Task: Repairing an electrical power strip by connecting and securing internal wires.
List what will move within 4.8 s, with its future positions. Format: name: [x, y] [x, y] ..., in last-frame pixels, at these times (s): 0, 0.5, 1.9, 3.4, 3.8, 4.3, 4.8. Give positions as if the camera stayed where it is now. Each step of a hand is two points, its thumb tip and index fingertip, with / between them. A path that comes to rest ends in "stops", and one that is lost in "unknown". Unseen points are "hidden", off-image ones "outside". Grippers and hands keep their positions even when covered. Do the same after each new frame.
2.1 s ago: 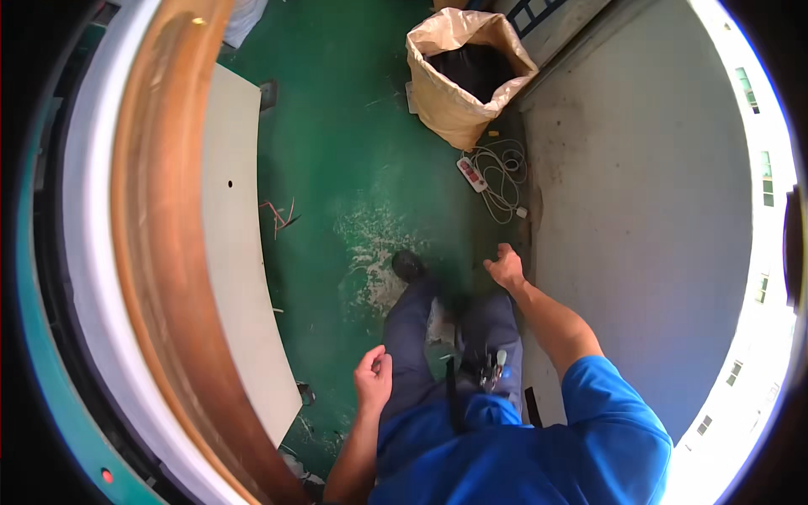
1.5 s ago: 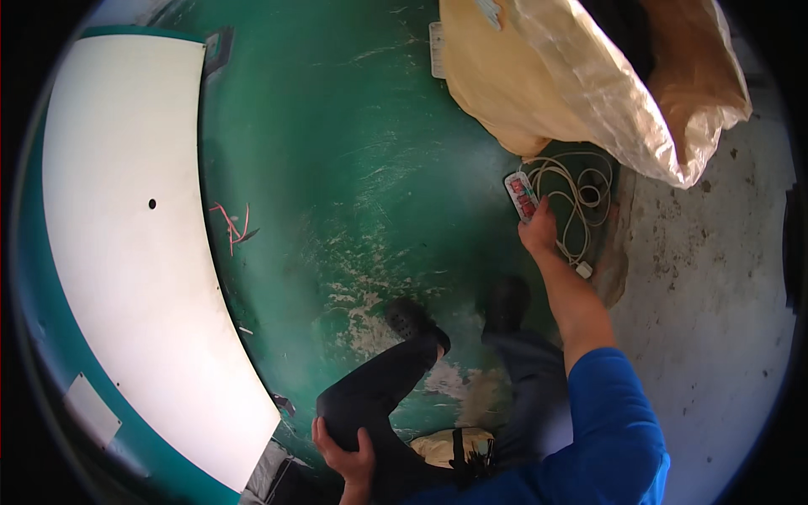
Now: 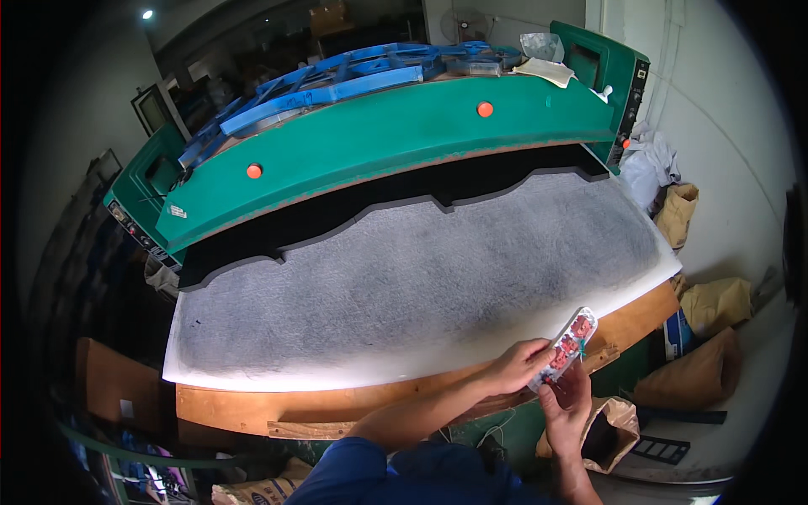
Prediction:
opened white power strip with cord: [567, 346] [528, 322] [486, 309] [503, 303] [501, 304] [502, 301] [509, 297]
left hand: [555, 353]/[561, 353] [512, 314]/[512, 319] [470, 328]/[466, 299] [504, 328]/[502, 334] stops
right hand: [543, 389]/[575, 358] [585, 327]/[588, 312] [514, 334]/[517, 318] [539, 326]/[543, 302] [527, 331]/[526, 311] [538, 378]/[537, 357] [484, 387]/[484, 381]

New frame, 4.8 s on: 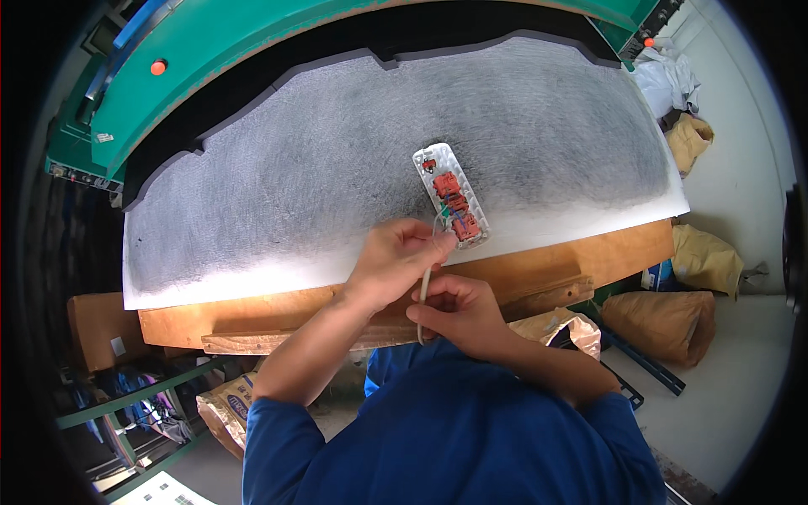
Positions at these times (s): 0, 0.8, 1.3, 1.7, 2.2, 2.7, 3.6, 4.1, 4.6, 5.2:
opened white power strip with cord: [451, 196] [462, 219] [467, 214] [465, 215] [476, 219] [470, 236] [477, 245] stops
left hand: [446, 235]/[440, 242] [440, 223]/[432, 233] [466, 250]/[464, 255] [456, 252]/[451, 254] [466, 237]/[467, 220] [473, 260]/[472, 231] [472, 246]/[473, 234] [470, 241]/[472, 237] [473, 245]/[472, 242] [480, 234]/[484, 232]
right hand: [410, 312]/[412, 302] [504, 227]/[478, 177] [500, 232]/[499, 230] [477, 232]/[483, 227] [481, 234]/[488, 228] [488, 237]/[493, 239] [489, 245]/[501, 239] [488, 252]/[499, 237] [486, 245]/[497, 231] [502, 245]/[509, 226]

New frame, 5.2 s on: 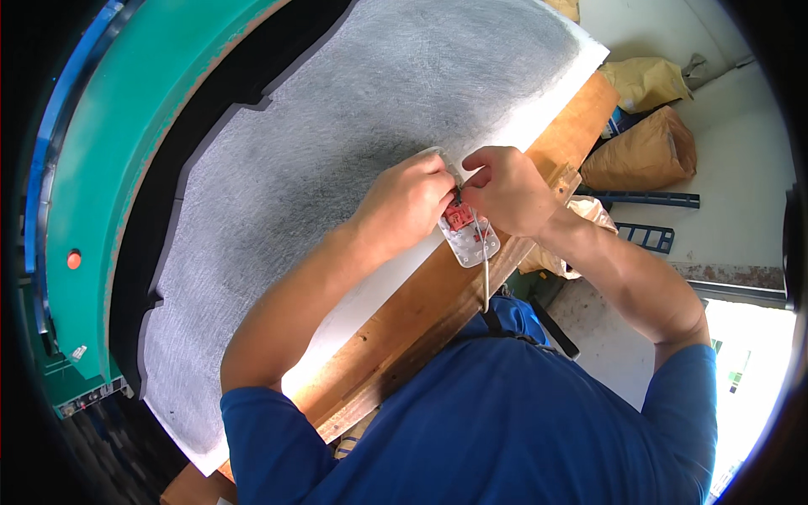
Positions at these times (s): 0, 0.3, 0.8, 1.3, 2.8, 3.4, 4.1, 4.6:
right hand: [475, 191]/[469, 169] [473, 189]/[470, 168] [474, 195]/[469, 162] [472, 201]/[475, 173] [466, 203]/[466, 187] [480, 200]/[473, 177] stops

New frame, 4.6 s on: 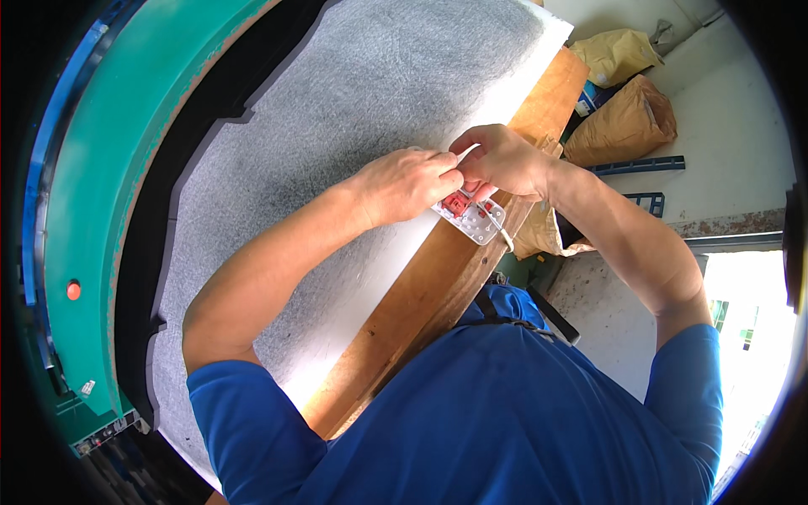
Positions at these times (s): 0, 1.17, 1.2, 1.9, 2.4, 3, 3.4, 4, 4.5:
opened white power strip with cord: [456, 199] [454, 202] [452, 202] [450, 205] [455, 205] [446, 207] [443, 211] [452, 213] [452, 216]
left hand: [443, 188]/[445, 184] [438, 183]/[439, 180] [437, 184]/[439, 180] [436, 181]/[440, 179] [436, 193]/[428, 191] [425, 199]/[421, 202] [422, 204]/[416, 202] [443, 187]/[439, 185] [441, 197]/[439, 195]
right hand: [459, 176]/[454, 156] [470, 201]/[452, 163] [470, 206]/[450, 166] [454, 191]/[459, 192] [453, 199]/[457, 192] [447, 192]/[446, 190] [437, 199]/[446, 198] [457, 203]/[461, 198] [458, 206]/[457, 200]

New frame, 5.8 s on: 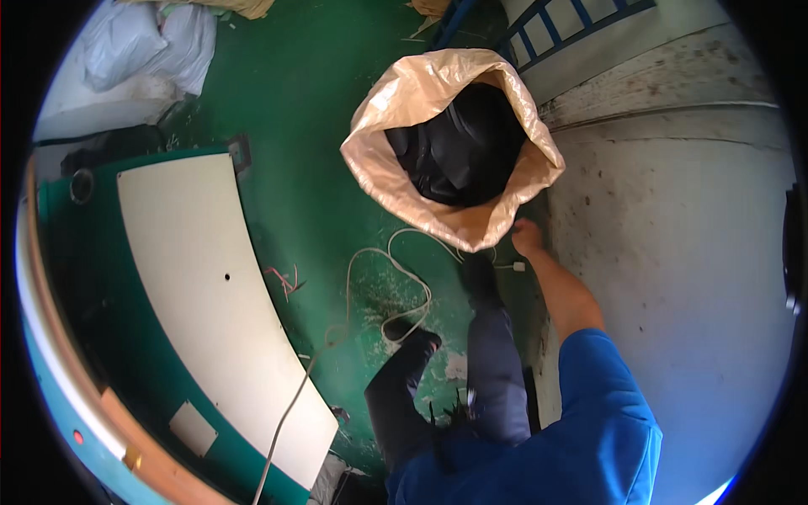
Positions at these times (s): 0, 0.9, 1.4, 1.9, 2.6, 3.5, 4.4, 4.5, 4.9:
opened white power strip with cord: hidden outside [211, 496] [199, 496] [201, 502] stops
left hand: outside outside [213, 501]/[211, 494] [202, 501]/[199, 491] outside/[201, 497] stops
right hand: [514, 232]/[514, 224] [445, 275]/[442, 267] outside outside outside outside outside outside outside

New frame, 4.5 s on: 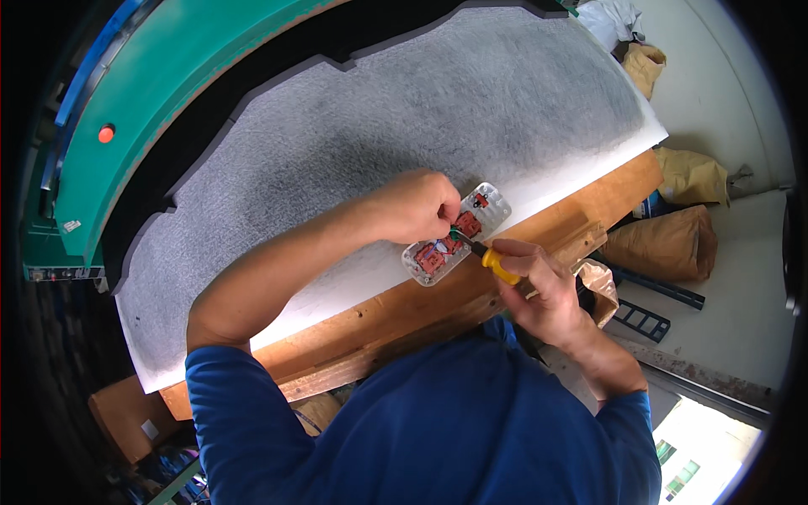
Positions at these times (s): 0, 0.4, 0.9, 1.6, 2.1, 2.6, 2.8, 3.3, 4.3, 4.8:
opened white power strip with cord: [457, 235] [456, 234] [460, 234] [465, 230] [472, 229] [473, 232] [473, 232] [474, 232] [466, 243] [465, 245]
yellow-handled screwdriver: [492, 260] [478, 254] [499, 266] [525, 165] stops
left hand: [442, 226]/[444, 222] [441, 224]/[445, 220] [442, 225]/[444, 222] [446, 225]/[460, 209] [457, 240]/[461, 228] [454, 237]/[465, 225] [450, 237]/[467, 224] [462, 227]/[457, 219] [459, 231]/[461, 231] [463, 232]/[461, 232]
right hand: [499, 276]/[506, 266] [493, 268]/[491, 261] [503, 280]/[514, 269] [475, 212]/[464, 199] [471, 221]/[466, 213] [472, 216]/[471, 201] [471, 210]/[473, 195] [474, 213]/[489, 195] [488, 251]/[494, 248] [495, 266]/[487, 267]

